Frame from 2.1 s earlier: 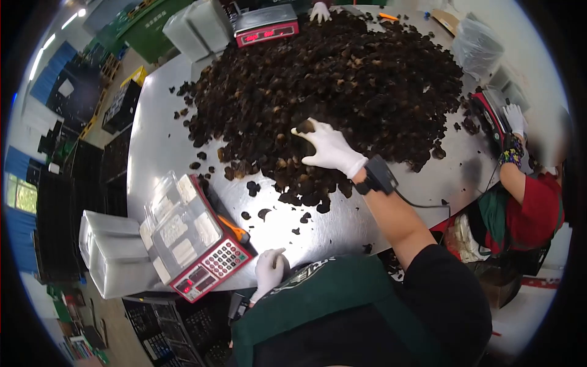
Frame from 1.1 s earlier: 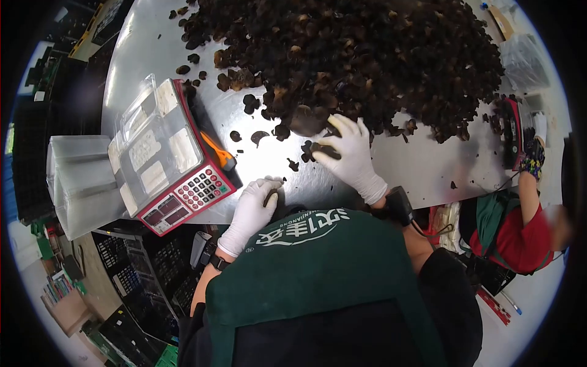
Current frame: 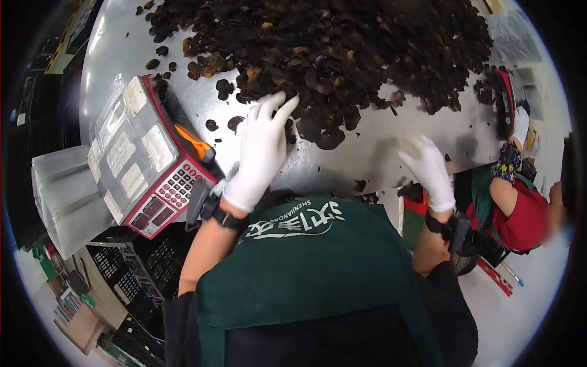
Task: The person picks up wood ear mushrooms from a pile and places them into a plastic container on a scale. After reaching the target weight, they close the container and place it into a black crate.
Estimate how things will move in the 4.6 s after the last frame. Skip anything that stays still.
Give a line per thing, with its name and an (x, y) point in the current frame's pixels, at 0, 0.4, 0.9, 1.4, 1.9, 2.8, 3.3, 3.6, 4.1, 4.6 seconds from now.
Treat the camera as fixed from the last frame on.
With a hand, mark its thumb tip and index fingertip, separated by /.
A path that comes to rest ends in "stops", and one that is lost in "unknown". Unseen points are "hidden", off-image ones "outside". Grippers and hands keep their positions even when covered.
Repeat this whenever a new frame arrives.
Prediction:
left hand: (283, 130)/(295, 102) (260, 131)/(263, 108) (287, 150)/(293, 141) (286, 150)/(278, 131) (281, 94)/(288, 87) (299, 118)/(309, 100) (287, 119)/(290, 112) (280, 94)/(285, 75) (277, 146)/(277, 135) (295, 121)/(303, 103)
right hand: (400, 157)/(401, 136) (306, 113)/(299, 83) (333, 124)/(330, 112) (294, 93)/(294, 85) (333, 88)/(325, 81) (341, 108)/(332, 102) (330, 121)/(319, 113) (350, 124)/(341, 128) (353, 128)/(353, 118) (347, 114)/(343, 103)

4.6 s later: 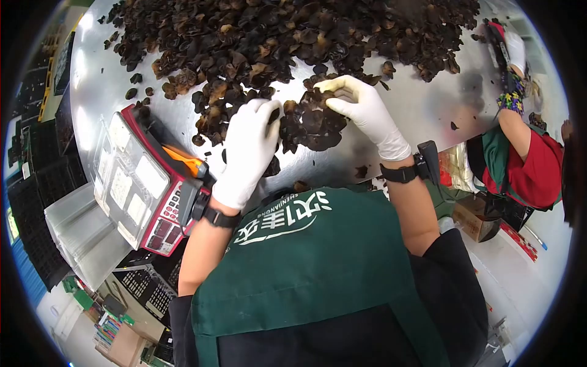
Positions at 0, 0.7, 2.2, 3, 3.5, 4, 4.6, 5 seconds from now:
left hand: (274, 121)/(277, 101) (260, 107)/(260, 91) (259, 109)/(254, 95) (243, 61)/(250, 49) (279, 93)/(279, 71) (354, 161)/(373, 123) (298, 91)/(299, 83) (260, 114)/(255, 109)
right hand: (328, 102)/(322, 91) (365, 41)/(356, 22) (315, 61)/(315, 53) (323, 75)/(318, 68) (325, 79)/(316, 83) (370, 126)/(345, 127) (382, 64)/(380, 48) (296, 21)/(296, 15)

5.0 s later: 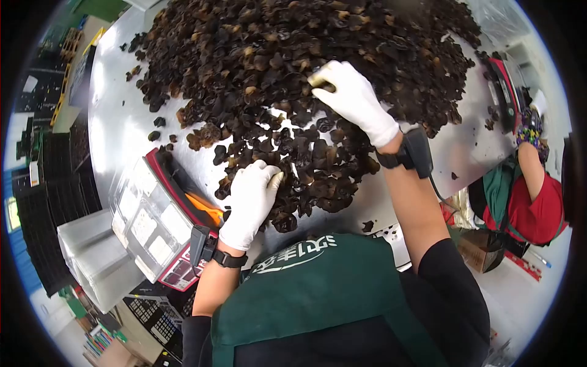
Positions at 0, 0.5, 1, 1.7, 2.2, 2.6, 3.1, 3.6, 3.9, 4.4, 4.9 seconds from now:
thin twig: hidden hidden hidden hidden (308, 128) (321, 105) (326, 131) hidden hidden hidden hidden
left hand: (281, 178)/(277, 173) (245, 118)/(245, 93) (267, 172)/(272, 154) (274, 216)/(283, 203) (259, 122)/(262, 102) (252, 118)/(241, 93) (257, 146)/(252, 115) (323, 122)/(326, 94) (321, 119)/(321, 99) (249, 86)/(253, 54) (272, 125)/(271, 97)
right hand: (317, 92)/(317, 84) (305, 174)/(299, 162) (290, 121)/(279, 87) (278, 108)/(265, 94) (296, 190)/(288, 173) (331, 109)/(333, 106) (335, 130)/(335, 127) (421, 177)/(431, 176) (344, 110)/(343, 97) (335, 122)/(329, 112) (306, 109)/(300, 90)

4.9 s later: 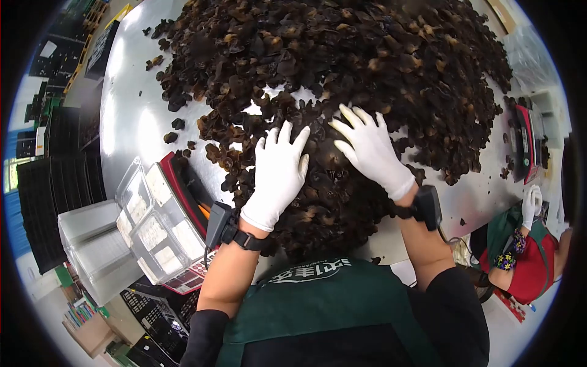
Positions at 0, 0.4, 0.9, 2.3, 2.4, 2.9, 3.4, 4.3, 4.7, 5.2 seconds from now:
brown wood ear mushroom piece: hidden hidden hidden (273, 102) (277, 102) (317, 141) hidden hidden hidden hidden
tan wood ear mushroom piece: hidden hidden hidden hidden hidden hidden hidden (285, 102) (285, 102) (264, 105)
left hand: (303, 155)/(306, 125) (304, 159)/(307, 136) (249, 109)/(242, 78) (261, 102)/(264, 97) (263, 102)/(267, 95) (305, 146)/(309, 132) (317, 93)/(318, 78) (293, 130)/(290, 113) (287, 143)/(290, 119) (270, 109)/(266, 101)
right hand: (339, 143)/(336, 122) (325, 127)/(323, 106) (312, 149)/(305, 134) (311, 117)/(304, 95) (309, 132)/(305, 113) (325, 150)/(324, 123) (359, 164)/(364, 158) (390, 117)/(378, 95) (414, 112)/(399, 80) (359, 134)/(340, 108)

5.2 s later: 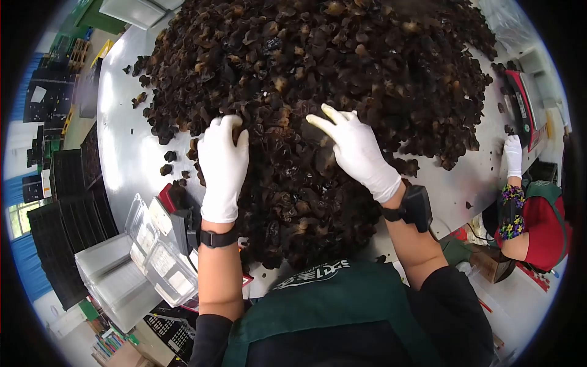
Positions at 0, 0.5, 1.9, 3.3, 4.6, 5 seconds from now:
handful of wood ear mushrooms: hidden hidden hidden (197, 209) (185, 252) (185, 252)
tan wood ear mushroom piece: (238, 128) (282, 105) (303, 202) hidden hidden hidden
left hand: (244, 131)/(239, 125) (276, 108)/(275, 100) (296, 205)/(305, 193) (195, 291)/(192, 287) (187, 291)/(175, 289) (189, 298)/(175, 295)
right hand: (338, 138)/(313, 116) (363, 162)/(336, 134) (421, 256)/(419, 234) (180, 263)/(175, 253) (265, 248)/(259, 241) (239, 223)/(234, 224)

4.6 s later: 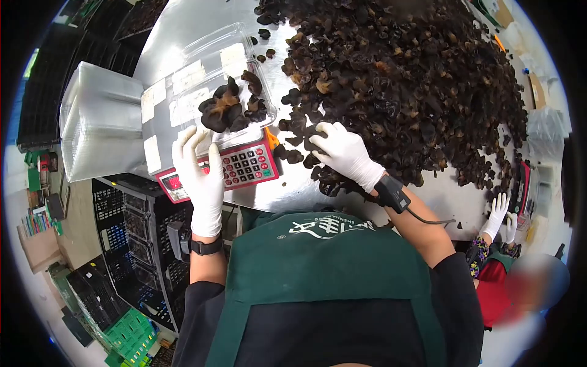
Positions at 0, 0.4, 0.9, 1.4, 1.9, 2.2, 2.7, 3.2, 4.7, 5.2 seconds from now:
handful of wood ear mushrooms: (332, 130) (353, 124) (281, 72) (219, 91) (230, 98) stops
small bunch of wood ear mushrooms: hidden hidden hidden hidden (340, 90) (358, 97) (328, 122) (228, 86) hidden hidden
left hand: (212, 145)/(203, 131) (204, 157)/(195, 140) (201, 154)/(184, 137) (222, 138)/(185, 108) (134, 164)/(109, 153) (148, 161)/(127, 148) (177, 146)/(155, 122) (175, 136)/(157, 113) (228, 77)/(231, 74) (222, 77)/(219, 72)
right hand: (316, 151)/(316, 141) (353, 95)/(338, 97) (257, 51)/(248, 59) (212, 95)/(195, 70) (350, 111)/(341, 100) (363, 94)/(360, 90) (336, 122)/(335, 116) (236, 78)/(235, 74) (344, 143)/(349, 140) (307, 152)/(304, 138)

